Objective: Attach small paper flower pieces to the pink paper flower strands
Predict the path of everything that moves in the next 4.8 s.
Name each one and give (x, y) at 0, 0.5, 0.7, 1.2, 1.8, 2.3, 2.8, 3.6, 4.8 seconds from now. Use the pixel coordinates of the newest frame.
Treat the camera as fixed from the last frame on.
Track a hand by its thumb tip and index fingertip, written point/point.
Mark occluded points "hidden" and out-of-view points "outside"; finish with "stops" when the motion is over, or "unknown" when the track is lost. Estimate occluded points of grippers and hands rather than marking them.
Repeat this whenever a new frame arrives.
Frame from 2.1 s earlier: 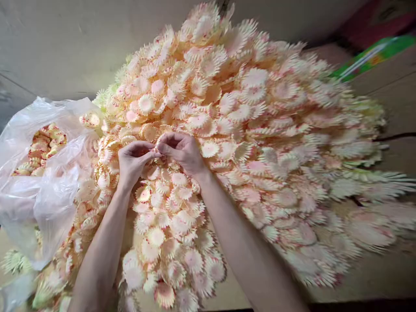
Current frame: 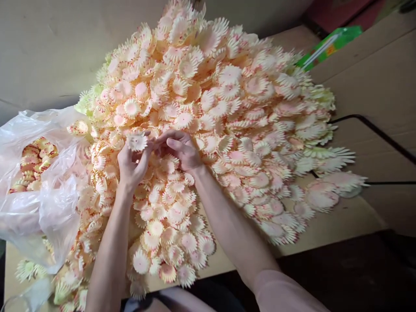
small stack of red-tipped paper flower pieces: (167, 273) (167, 273) (167, 273) (167, 273) (164, 274) (142, 157) (141, 154) (136, 158) (140, 161)
bunch of loose pink paper flower pieces: (169, 217) (169, 217) (166, 219) (155, 189) (163, 205) stops
left hand: (151, 148)/(147, 137) (142, 224)/(148, 210) (154, 276)/(164, 261) (127, 218)/(141, 202) (153, 274)/(161, 277) (135, 154)/(131, 150) (149, 167)/(135, 145) (143, 161)/(142, 158) (146, 164)/(145, 155)
right hand: (167, 143)/(160, 145) (176, 135)/(149, 122) (179, 251)/(159, 224) (183, 187)/(166, 172) (217, 213)/(210, 204) (148, 157)/(147, 153) (144, 155)/(144, 151) (146, 147)/(146, 154) (148, 154)/(142, 171)

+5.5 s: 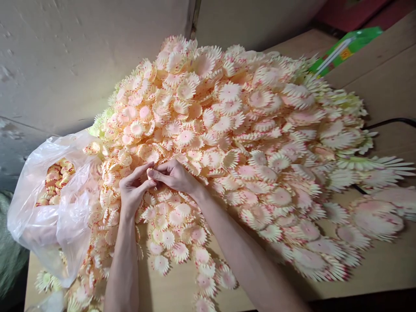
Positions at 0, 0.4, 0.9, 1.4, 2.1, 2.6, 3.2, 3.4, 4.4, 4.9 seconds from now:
small stack of red-tipped paper flower pieces: (151, 177) (145, 172) (148, 175) (145, 171) (143, 173) (149, 171) (150, 174) (148, 173) stops
left hand: (156, 182)/(150, 165) (147, 175)/(149, 171) (156, 183)/(148, 165) (152, 177)/(146, 159) (145, 172)/(146, 165) (161, 186)/(142, 156) (150, 177)/(150, 167) (152, 180)/(143, 164) (148, 174)/(144, 166) (153, 181)/(142, 164)
right hand: (147, 177)/(156, 186) (151, 170)/(149, 187) (149, 175)/(148, 177) (148, 174)/(146, 179) (150, 169)/(144, 174) (149, 175)/(148, 170) (149, 172)/(147, 163) (151, 171)/(153, 161) (154, 161)/(156, 170) (153, 168)/(155, 164)

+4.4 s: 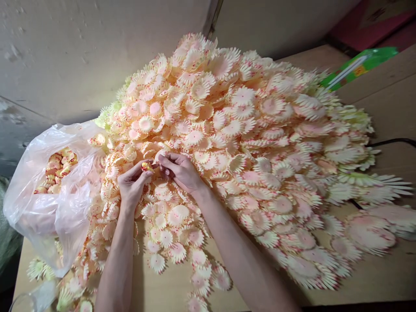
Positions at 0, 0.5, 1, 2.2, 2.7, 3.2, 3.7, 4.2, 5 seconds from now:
small stack of red-tipped paper flower pieces: (147, 166) (150, 166) (155, 171) (155, 171) (153, 167) (152, 166) (157, 170) (148, 163) (154, 168)
left hand: (152, 170)/(148, 161) (157, 177)/(146, 160) (156, 175)/(153, 163) (156, 175)/(154, 163) (150, 170)/(148, 163) (150, 170)/(146, 157) (155, 176)/(148, 163) (152, 171)/(142, 169) (161, 182)/(151, 170)
right hand: (159, 157)/(161, 167) (158, 164)/(160, 160) (157, 168)/(159, 162) (160, 170)/(160, 163) (160, 167)/(168, 164) (159, 165)/(167, 162) (162, 165)/(168, 162) (156, 169)/(159, 163) (156, 168)/(158, 167)

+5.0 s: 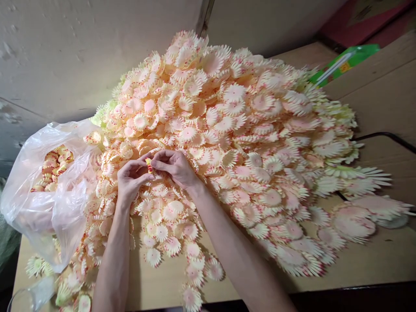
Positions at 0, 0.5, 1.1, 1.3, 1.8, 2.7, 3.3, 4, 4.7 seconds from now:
left hand: (156, 178)/(146, 167) (156, 178)/(146, 165) (151, 175)/(144, 164) (152, 174)/(144, 165) (153, 177)/(145, 167) (145, 166)/(140, 168) stops

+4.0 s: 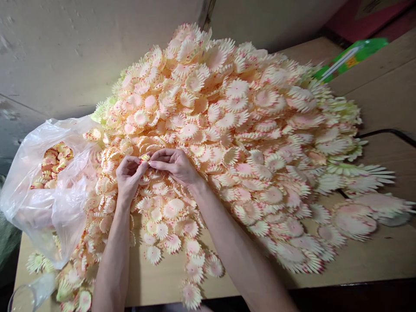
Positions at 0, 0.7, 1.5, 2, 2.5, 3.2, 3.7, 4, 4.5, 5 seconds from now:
single cream paper flower piece: hidden hidden hidden hidden hidden hidden hidden hidden (157, 167) (163, 160)
left hand: (147, 165)/(140, 166) (146, 164)/(139, 167) (146, 165)/(140, 167) (146, 165)/(139, 167) (146, 165)/(140, 168) (147, 165)/(140, 168) (145, 164)/(141, 169) (141, 164)/(138, 170) (138, 159)/(137, 165) (133, 156)/(132, 161)
right hand: (152, 165)/(152, 161) (151, 168)/(155, 163) (151, 168)/(154, 163) (151, 169)/(158, 165) (151, 169)/(158, 165) (152, 169)/(159, 166) (150, 169)/(160, 163) (154, 171)/(162, 163) (164, 173)/(171, 165) (168, 158)/(168, 161)

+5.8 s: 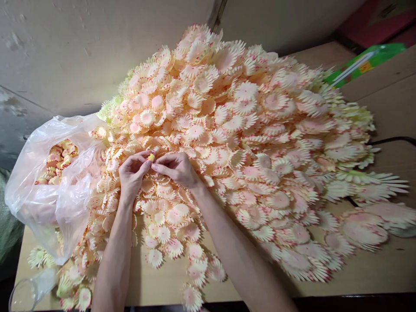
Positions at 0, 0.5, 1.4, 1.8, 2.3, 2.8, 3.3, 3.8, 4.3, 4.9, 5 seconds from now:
left hand: (151, 162)/(146, 164) (153, 164)/(147, 166) (151, 161)/(149, 159) (151, 161)/(149, 159) (154, 164)/(148, 160) (150, 162)/(142, 165) (147, 159)/(148, 155) stops
right hand: (151, 168)/(152, 171) (154, 165)/(154, 167) (153, 165)/(150, 169) (153, 167)/(149, 167) (154, 165)/(150, 164) (152, 166)/(152, 168) (153, 165)/(149, 164) stops

